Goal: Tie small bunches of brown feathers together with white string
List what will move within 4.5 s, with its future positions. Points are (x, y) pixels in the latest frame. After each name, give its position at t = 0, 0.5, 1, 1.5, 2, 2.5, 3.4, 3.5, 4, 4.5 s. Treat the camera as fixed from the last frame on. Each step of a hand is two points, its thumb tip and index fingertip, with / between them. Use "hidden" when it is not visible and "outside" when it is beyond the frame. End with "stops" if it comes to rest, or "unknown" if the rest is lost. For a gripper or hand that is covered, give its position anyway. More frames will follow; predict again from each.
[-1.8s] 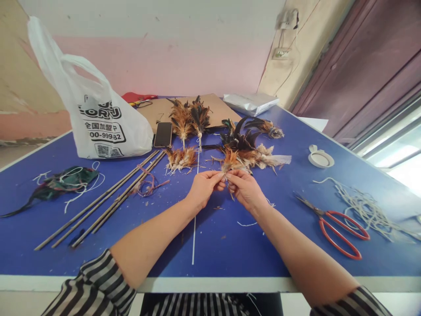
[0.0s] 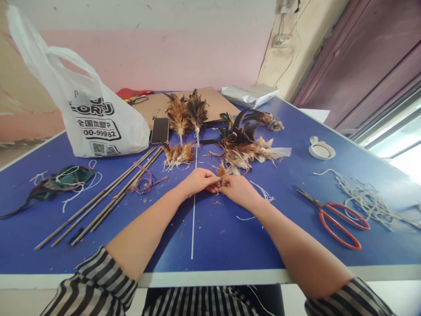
small brown feather bunch tied with white string: (220, 178) (223, 177) (223, 177) (222, 177) (219, 185) (218, 184) (215, 188) stops
left hand: (222, 180)/(221, 185) (224, 191)/(223, 189) (223, 189)/(222, 188) (222, 190)/(221, 186) (220, 189)/(224, 189) (218, 186)/(222, 187) (217, 189)/(218, 191) (216, 191)/(217, 192) (213, 194)/(214, 199) (210, 195)/(212, 201)

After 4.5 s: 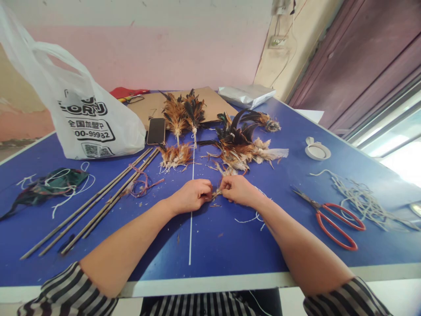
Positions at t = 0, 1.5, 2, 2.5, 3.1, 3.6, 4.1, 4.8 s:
small brown feather bunch tied with white string: (213, 194) (166, 151) hidden hidden hidden hidden hidden hidden
small bunch of brown and cream feathers: hidden hidden hidden (223, 171) (222, 165) (213, 169) (225, 187) (222, 176)
left hand: (207, 198)/(210, 204) (174, 156)/(170, 161) (206, 162)/(203, 167) (215, 174)/(214, 178) (220, 175)/(222, 177) (222, 178)/(220, 182) (228, 196)/(224, 200) (220, 179)/(220, 183)
right hand: (227, 193)/(223, 193) (239, 168)/(235, 166) (245, 170)/(246, 174) (236, 176)/(235, 179) (227, 171)/(229, 175) (226, 176)/(223, 176) (232, 168)/(230, 173) (235, 163)/(231, 166)

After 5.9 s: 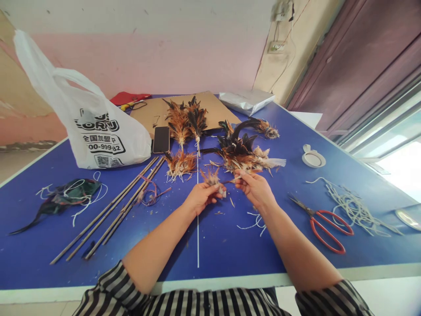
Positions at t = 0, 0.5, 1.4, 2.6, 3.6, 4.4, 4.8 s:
right hand: (240, 173)/(236, 173) (224, 181)/(223, 193) (222, 187)/(222, 189) (224, 184)/(224, 185) (221, 194)/(225, 196) (224, 193)/(224, 199) (224, 194)/(224, 193)

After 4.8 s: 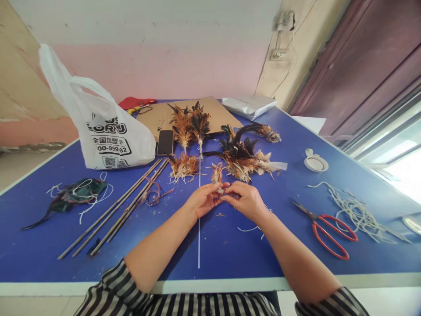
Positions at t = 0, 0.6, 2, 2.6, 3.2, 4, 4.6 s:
small bunch of brown and cream feathers: (217, 176) (219, 178) (213, 174) (216, 176) (213, 172) (195, 165) (209, 175)
left hand: (219, 186)/(224, 185) (223, 189)/(226, 189) (219, 185)/(220, 185) (221, 188)/(223, 188) (218, 183)/(220, 182) (206, 175)/(208, 175) (216, 187)/(217, 186)
right hand: (225, 196)/(225, 195) (226, 196)/(228, 194) (228, 194)/(222, 189) (226, 195)/(220, 196) (237, 180)/(234, 182) (246, 184)/(244, 186) (234, 179)/(234, 182)

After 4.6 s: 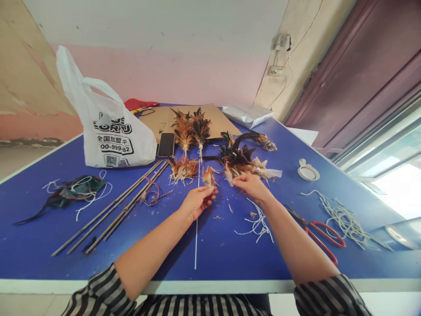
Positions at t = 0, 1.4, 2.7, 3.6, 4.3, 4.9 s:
small bunch of brown and cream feathers: (209, 178) (216, 184) (191, 170) (214, 184) (206, 175) (213, 178)
left hand: (215, 190)/(216, 189) (217, 195)/(219, 197) (197, 180)/(197, 180) (213, 193)/(215, 195) (208, 185)/(210, 187) (213, 192)/(214, 193)
right hand: (232, 183)/(232, 186) (219, 190)/(219, 192) (217, 172)/(217, 174) (221, 194)/(221, 195) (217, 183)/(216, 183) (210, 186)/(207, 185)

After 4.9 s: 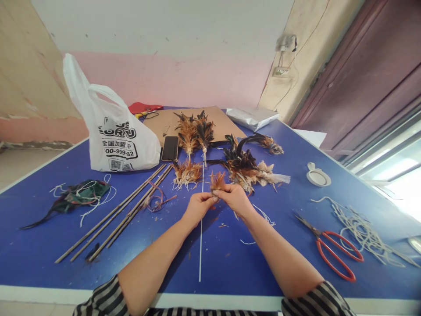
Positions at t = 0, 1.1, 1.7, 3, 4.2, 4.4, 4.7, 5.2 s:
small bunch of brown and cream feathers: (218, 183) (208, 183) (207, 183) (211, 185) (210, 182) (212, 182) stops
right hand: (215, 193)/(212, 191) (250, 178)/(248, 178) (244, 181)/(244, 183) (216, 190)/(216, 191) (216, 192)/(216, 192) stops

